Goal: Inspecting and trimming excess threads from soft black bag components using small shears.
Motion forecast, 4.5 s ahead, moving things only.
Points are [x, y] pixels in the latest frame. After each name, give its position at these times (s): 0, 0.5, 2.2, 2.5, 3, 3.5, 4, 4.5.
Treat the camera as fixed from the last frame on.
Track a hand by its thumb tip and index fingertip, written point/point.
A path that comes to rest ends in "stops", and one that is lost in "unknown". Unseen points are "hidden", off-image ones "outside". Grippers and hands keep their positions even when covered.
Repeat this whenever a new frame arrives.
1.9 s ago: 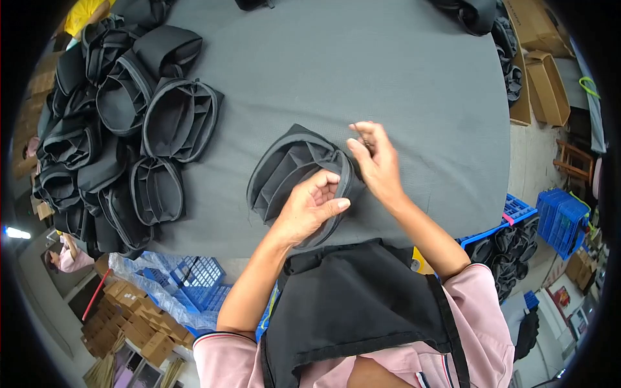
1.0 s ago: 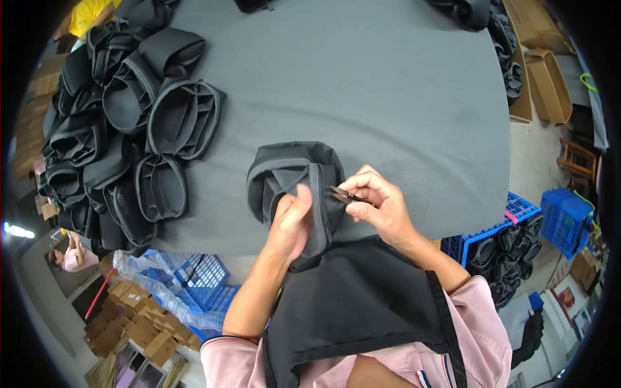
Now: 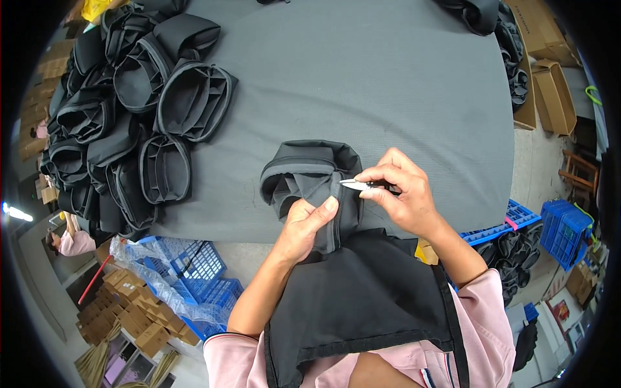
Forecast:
small black thread shears with orange cord: [367, 186] [377, 155] [366, 145] [364, 155] [370, 144] [367, 151] [385, 132] [350, 136]
black zip pouch with gray dividers: [311, 192] [309, 153] [300, 146] [297, 143] [305, 151] [308, 156] [312, 161] [320, 167]
left hand: [335, 196]/[347, 206] [333, 153]/[339, 149] [345, 168]/[323, 145] [330, 152]/[321, 144] [338, 135]/[326, 140] [343, 134]/[332, 142] [347, 146]/[338, 151] [368, 174]/[353, 162]
right hand: [367, 192]/[363, 181] [356, 152]/[366, 153] [353, 148]/[360, 143] [350, 150]/[354, 146] [354, 148]/[353, 144] [371, 158]/[371, 144] [364, 138]/[372, 128] [358, 135]/[357, 127]

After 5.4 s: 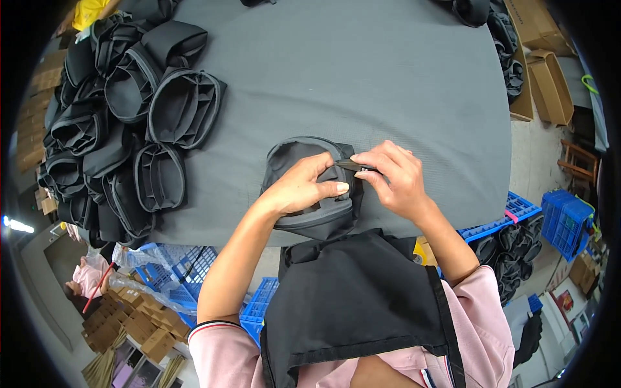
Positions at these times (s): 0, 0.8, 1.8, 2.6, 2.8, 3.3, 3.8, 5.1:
small black thread shears with orange cord: [357, 167] [372, 194] [383, 163] outside outside outside [428, 135] [355, 168]
black zip pouch with gray dividers: [312, 187] [314, 194] [164, 84] outside stops
black zip pouch with gray dividers: hidden hidden outside outside outside [228, 15] [295, 151] [280, 180]
black zip pouch with gray dividers: hidden hidden outside outside outside outside [374, 41] [374, 41]
left hand: [348, 186]/[345, 171] [334, 175]/[336, 167] [104, 117]/[101, 116] outside outside [273, 78]/[271, 48] [320, 215]/[325, 192] [336, 176]/[315, 180]
right hand: [363, 171]/[360, 158] [369, 200]/[369, 183] [380, 176]/[383, 158] outside outside outside [410, 129]/[406, 132] [333, 177]/[344, 168]

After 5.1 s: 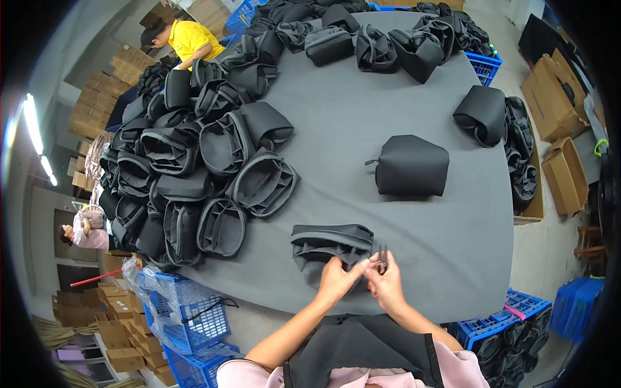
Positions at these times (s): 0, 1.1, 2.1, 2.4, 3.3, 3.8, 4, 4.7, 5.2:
small black thread shears with orange cord: [382, 260] [385, 261] [378, 264] [376, 262] [366, 273] [383, 269] [384, 262] [384, 263] [357, 253]
black zip pouch with gray dividers: [332, 254] [330, 246] [330, 247] [330, 245] [333, 242] [333, 241] [335, 243] [335, 236] [360, 231]
left hand: [367, 263]/[350, 265] [354, 257]/[352, 255] [355, 259]/[353, 257] [356, 253]/[355, 253] [366, 243]/[359, 249] [353, 245]/[354, 247] [367, 248]/[357, 254] [357, 278]/[356, 248] [332, 263]/[334, 256]
right hand: [365, 264]/[374, 259] [380, 266]/[383, 256] [378, 269]/[377, 259] [376, 267]/[377, 258] [371, 278]/[370, 268] [372, 274]/[376, 263] [374, 268]/[378, 255] [375, 264]/[365, 251] [347, 256]/[354, 252]

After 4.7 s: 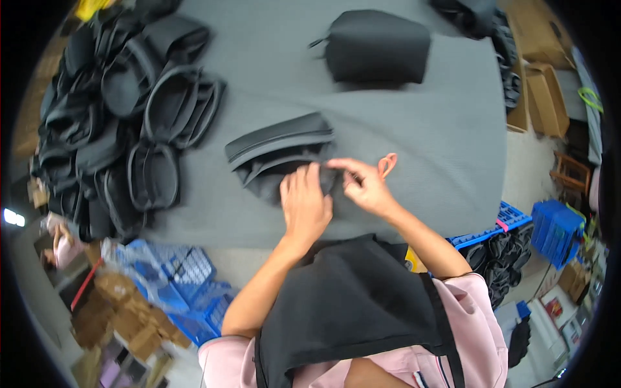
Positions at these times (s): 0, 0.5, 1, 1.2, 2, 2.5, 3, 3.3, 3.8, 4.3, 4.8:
small black thread shears with orange cord: [355, 178] [318, 170] [351, 172] [354, 151] [361, 201] [361, 203] [344, 215] [355, 205] [358, 210] [362, 207] [366, 209]
black zip pouch with gray dividers: [282, 157] [281, 151] [312, 211] [303, 205] [302, 211] [303, 211] [299, 219] [301, 221] [306, 220] stops
left hand: [325, 199]/[315, 163] [289, 189]/[289, 178] [349, 235]/[350, 223] [347, 212]/[337, 205] [351, 217]/[338, 207] [351, 221]/[338, 210] [322, 221]/[326, 235] [323, 227]/[304, 247] [327, 228]/[314, 249] [334, 230]/[319, 253] [338, 232]/[314, 257]
right hand: [344, 179]/[328, 165] [306, 177]/[315, 170] [331, 169]/[345, 182] [335, 153]/[346, 153] [363, 206]/[364, 192] [364, 209]/[363, 195] [343, 224]/[339, 208] [352, 216]/[351, 202] [360, 220]/[353, 205] [364, 220]/[358, 202] [371, 220]/[365, 204]

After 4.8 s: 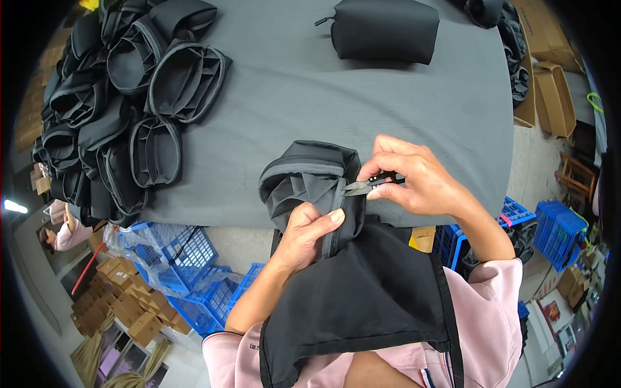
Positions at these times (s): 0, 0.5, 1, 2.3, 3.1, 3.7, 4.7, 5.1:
small black thread shears with orange cord: [370, 184] [369, 183] [344, 157] [349, 166] [353, 166] [341, 135] [338, 147] [355, 139]
black zip pouch with gray dividers: [310, 194] [311, 191] [288, 155] [287, 170] [287, 165] [283, 153] stops
left hand: [340, 208]/[313, 234] [337, 199]/[328, 220] [291, 146]/[304, 142] [324, 140]/[311, 143] [320, 129]/[311, 135] [311, 149]/[305, 144] [320, 134]/[315, 141] [320, 135]/[314, 140]
right hand: [375, 196]/[369, 178] [373, 192]/[368, 177] [329, 161]/[340, 148] [347, 170]/[349, 157] [347, 170]/[351, 157] [331, 143]/[333, 139] [346, 152]/[341, 141] [348, 142]/[352, 128]

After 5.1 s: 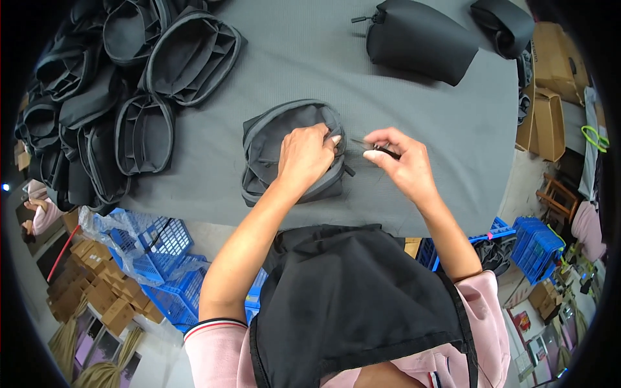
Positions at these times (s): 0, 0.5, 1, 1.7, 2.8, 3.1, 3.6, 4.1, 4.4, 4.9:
small black thread shears with orange cord: [376, 148] [341, 136] [377, 139] [379, 181] [376, 200] [386, 209] [409, 168] [496, 67] [480, 70] [421, 113]
black zip pouch with gray dividers: [293, 152] [292, 164] [303, 159] [322, 195] [324, 192] [336, 195] hidden outside stops
black zip pouch with gray dividers: [420, 42] [420, 42] [420, 42] [420, 42] [420, 42] [420, 42] [420, 42] [420, 42] [416, 47] [362, 83]
left hand: [337, 137]/[329, 142] [338, 171]/[328, 159] [352, 164]/[339, 154] [364, 197]/[348, 181] [348, 165]/[350, 167] [358, 167]/[360, 168] unknown
right hand: [369, 151]/[374, 136] [332, 150]/[346, 132] [369, 146]/[380, 129] [376, 186]/[381, 174] [374, 205]/[380, 194] [388, 208]/[392, 201] [395, 166]/[401, 152] [485, 56]/[482, 60] [467, 64]/[469, 66] [417, 110]/[405, 107]

